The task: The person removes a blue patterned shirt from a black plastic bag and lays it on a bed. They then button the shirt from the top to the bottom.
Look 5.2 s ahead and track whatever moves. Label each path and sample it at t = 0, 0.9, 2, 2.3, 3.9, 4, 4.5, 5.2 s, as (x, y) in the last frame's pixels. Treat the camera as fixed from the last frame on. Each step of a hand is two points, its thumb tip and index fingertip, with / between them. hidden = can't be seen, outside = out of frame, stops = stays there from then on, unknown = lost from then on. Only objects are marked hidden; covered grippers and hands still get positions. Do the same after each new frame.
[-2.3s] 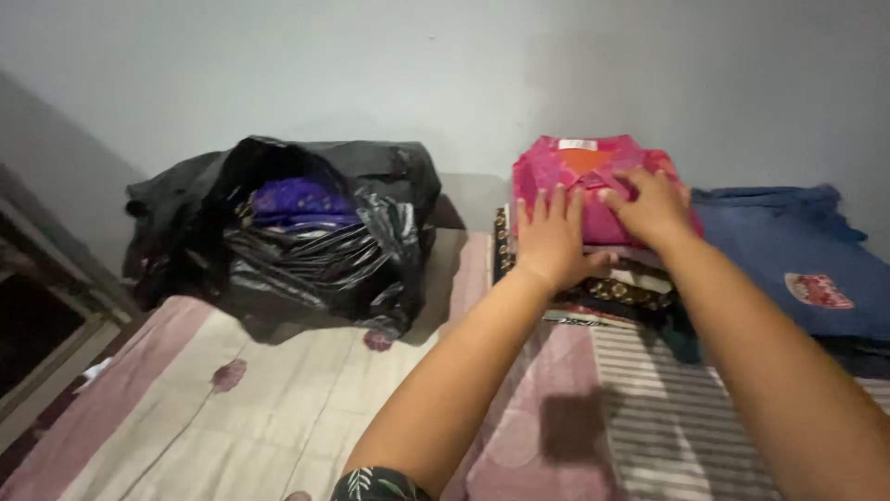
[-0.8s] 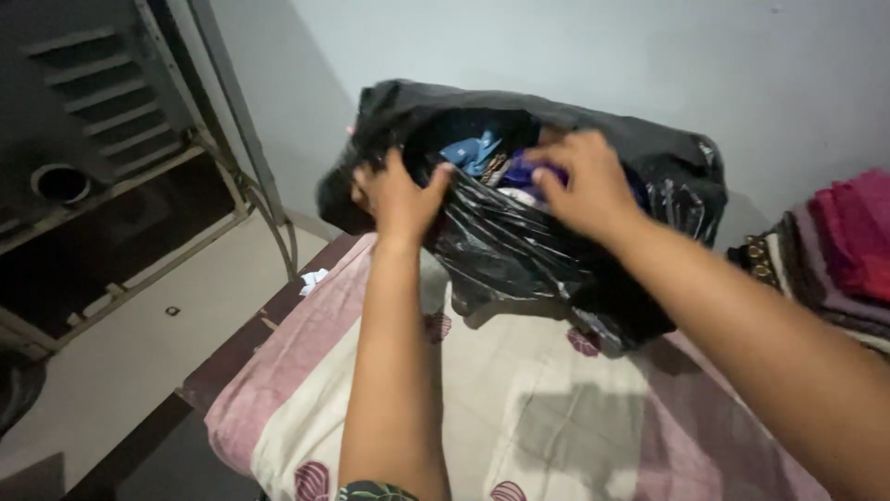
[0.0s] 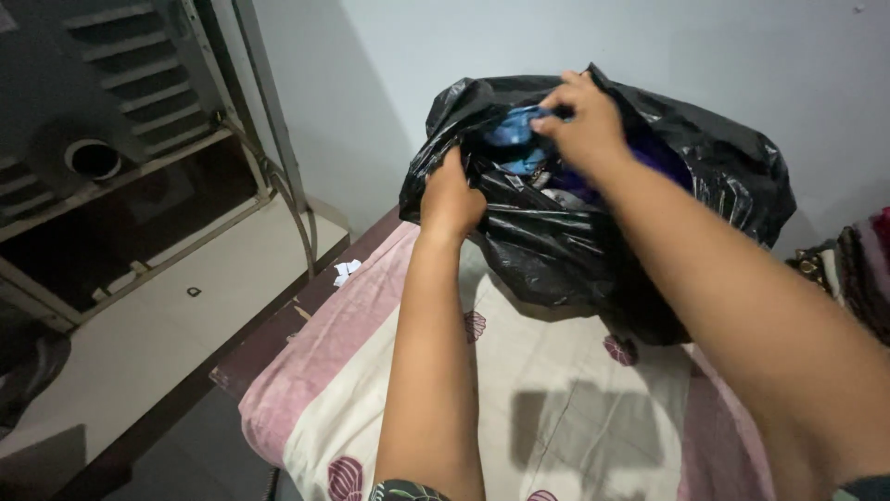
blue patterned shirt: (517, 136) (677, 303) (886, 484) outside outside outside outside outside
black plastic bag: (598, 202) (599, 175) (591, 229) stops
left hand: (465, 190)/(463, 147) (491, 187)/(494, 183) (755, 292)/(785, 268) (715, 388)/(714, 369) (609, 427)/(587, 358) (605, 425)/(582, 354) outside/(656, 409) (685, 395)/(683, 372)
right hand: (536, 125)/(539, 114) (830, 345)/(829, 373) outside outside unknown

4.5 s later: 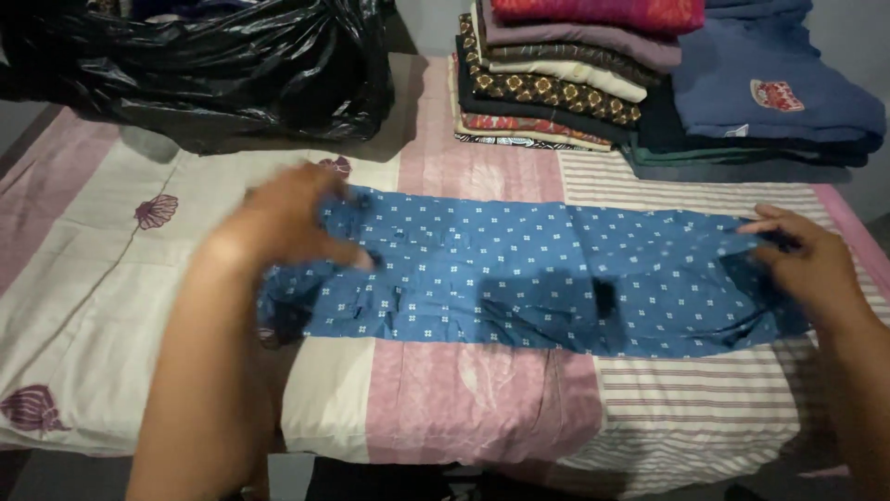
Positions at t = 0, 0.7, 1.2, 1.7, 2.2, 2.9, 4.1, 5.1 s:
blue patterned shirt: (556, 274) (539, 268) (543, 263) (534, 252) (528, 247) (541, 246) (537, 247) (546, 257)
left hand: (358, 264)/(334, 198) (359, 176)/(348, 156) (352, 259)/(359, 220) (358, 211)/(359, 187) (419, 226)/(429, 180) (415, 209)/(402, 174) (438, 355)/(452, 348) (457, 348)/(484, 296)
right hand: (754, 251)/(742, 224) (705, 188)/(715, 178) (552, 282)/(556, 231) (562, 178)/(593, 152) (550, 200)/(558, 149) (552, 203)/(552, 179) (532, 292)/(524, 267) (645, 280)/(625, 259)

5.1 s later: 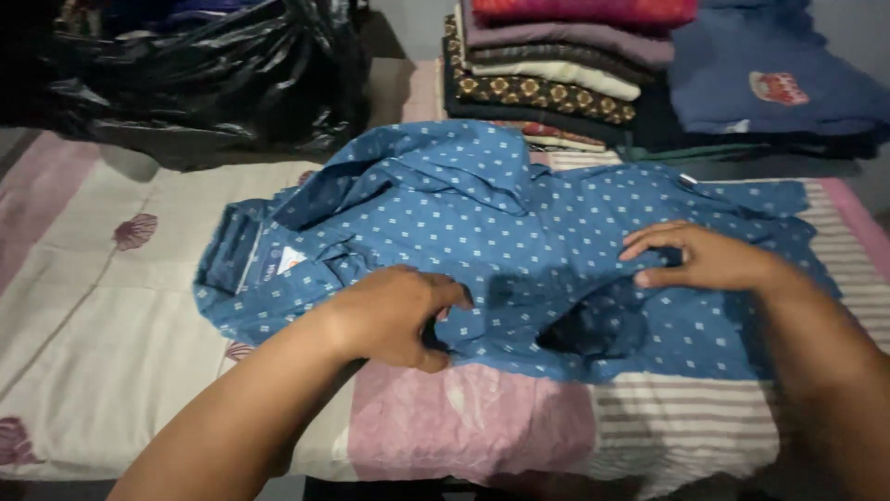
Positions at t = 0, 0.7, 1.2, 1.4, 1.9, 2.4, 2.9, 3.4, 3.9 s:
blue patterned shirt: (535, 264) (564, 309) (557, 289) (555, 291) (539, 269) (523, 269) (520, 275) stops
left hand: (441, 365)/(470, 308) (447, 349)/(475, 323) (368, 234)/(370, 233) (359, 231)/(371, 230) (344, 268)/(329, 243) (343, 238)/(345, 221) (349, 250)/(346, 232) (335, 227)/(332, 231) (318, 258)/(304, 264)
right hand: (641, 284)/(621, 263) (727, 351)/(717, 350) (414, 379)/(391, 324) (379, 386)/(363, 362) (393, 245)/(393, 235) (392, 238)/(392, 233) (389, 240)/(388, 234) (385, 239)/(383, 237) (393, 274)/(382, 267)

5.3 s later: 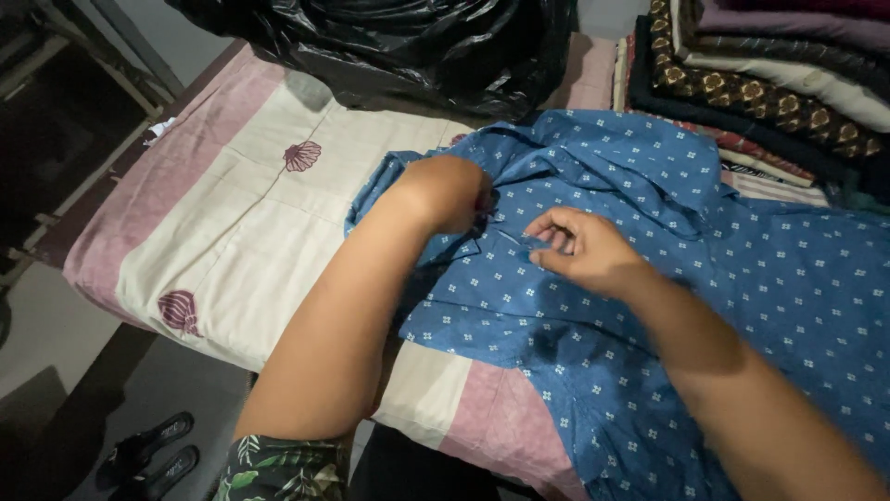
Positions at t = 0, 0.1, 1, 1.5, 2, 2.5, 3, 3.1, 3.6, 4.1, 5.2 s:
left hand: (466, 214)/(481, 207) (466, 211)/(481, 208) (512, 230)/(518, 216) (524, 234)/(518, 231) (519, 246)/(512, 252) (518, 248)/(511, 247) (524, 241)/(517, 243) (524, 239)/(519, 243) (526, 239)/(518, 242) stops
right hand: (536, 258)/(534, 236) (545, 255)/(541, 233) (532, 256)/(532, 244) (536, 246)/(537, 244) (532, 250)/(532, 240) (531, 254)/(536, 240) (536, 259)/(538, 246) (539, 257)/(539, 245) (553, 227)/(543, 238) (554, 245)/(538, 240) (529, 267)/(531, 253)

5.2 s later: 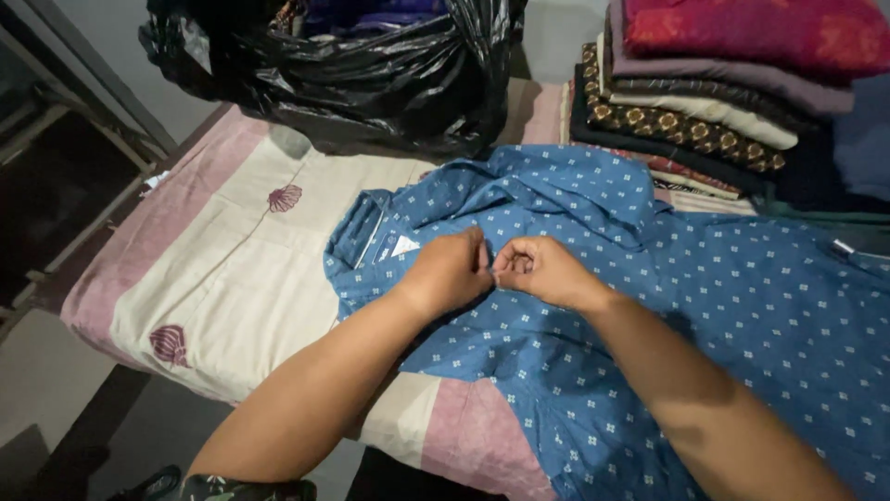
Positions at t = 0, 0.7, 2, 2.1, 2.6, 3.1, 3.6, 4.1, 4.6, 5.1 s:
left hand: (486, 262)/(476, 259) (486, 274)/(476, 254) (483, 276)/(460, 258) (482, 275)/(460, 257) (483, 278)/(460, 259) (485, 276)/(467, 261) (483, 277)/(470, 262) (467, 273)/(461, 255) (470, 273)/(462, 251) (504, 252)/(498, 247)
right hand: (495, 284)/(495, 272) (492, 283)/(494, 268) (493, 275)/(491, 268) (493, 276)/(490, 268) (489, 272)/(488, 263) (493, 269)/(493, 262) (493, 270)/(493, 264) (493, 287)/(490, 264) (579, 325)/(556, 291) (582, 306)/(571, 298)

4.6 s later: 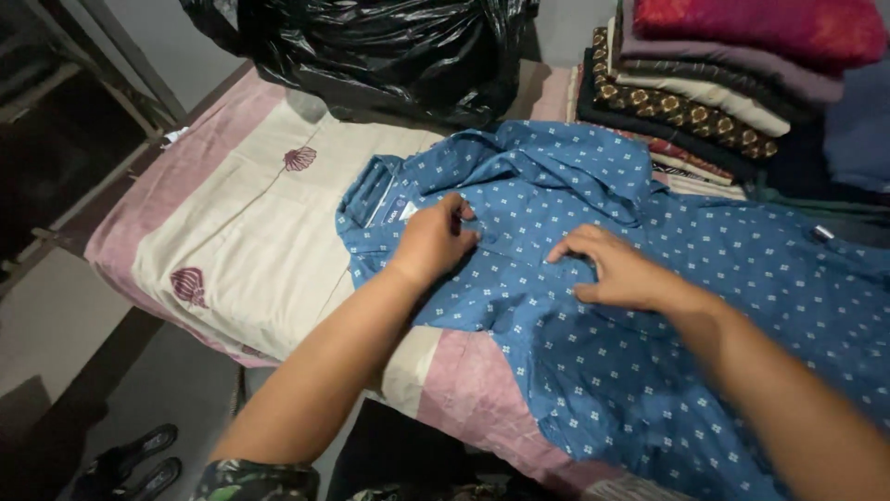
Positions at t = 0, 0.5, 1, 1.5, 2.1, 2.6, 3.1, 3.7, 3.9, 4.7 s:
left hand: (474, 239)/(468, 218) (507, 224)/(501, 219) (521, 264)/(516, 232) (553, 259)/(555, 253) (556, 254)/(553, 253) (555, 271)/(561, 236) (555, 276)/(562, 240) (554, 273)/(561, 249) stops
right hand: (573, 292)/(554, 260) (577, 275)/(568, 268) (572, 264)/(570, 260) (578, 271)/(579, 253) (565, 267)/(570, 252) (563, 273)/(561, 264) (565, 272)/(565, 264) (564, 279)/(565, 262) stops

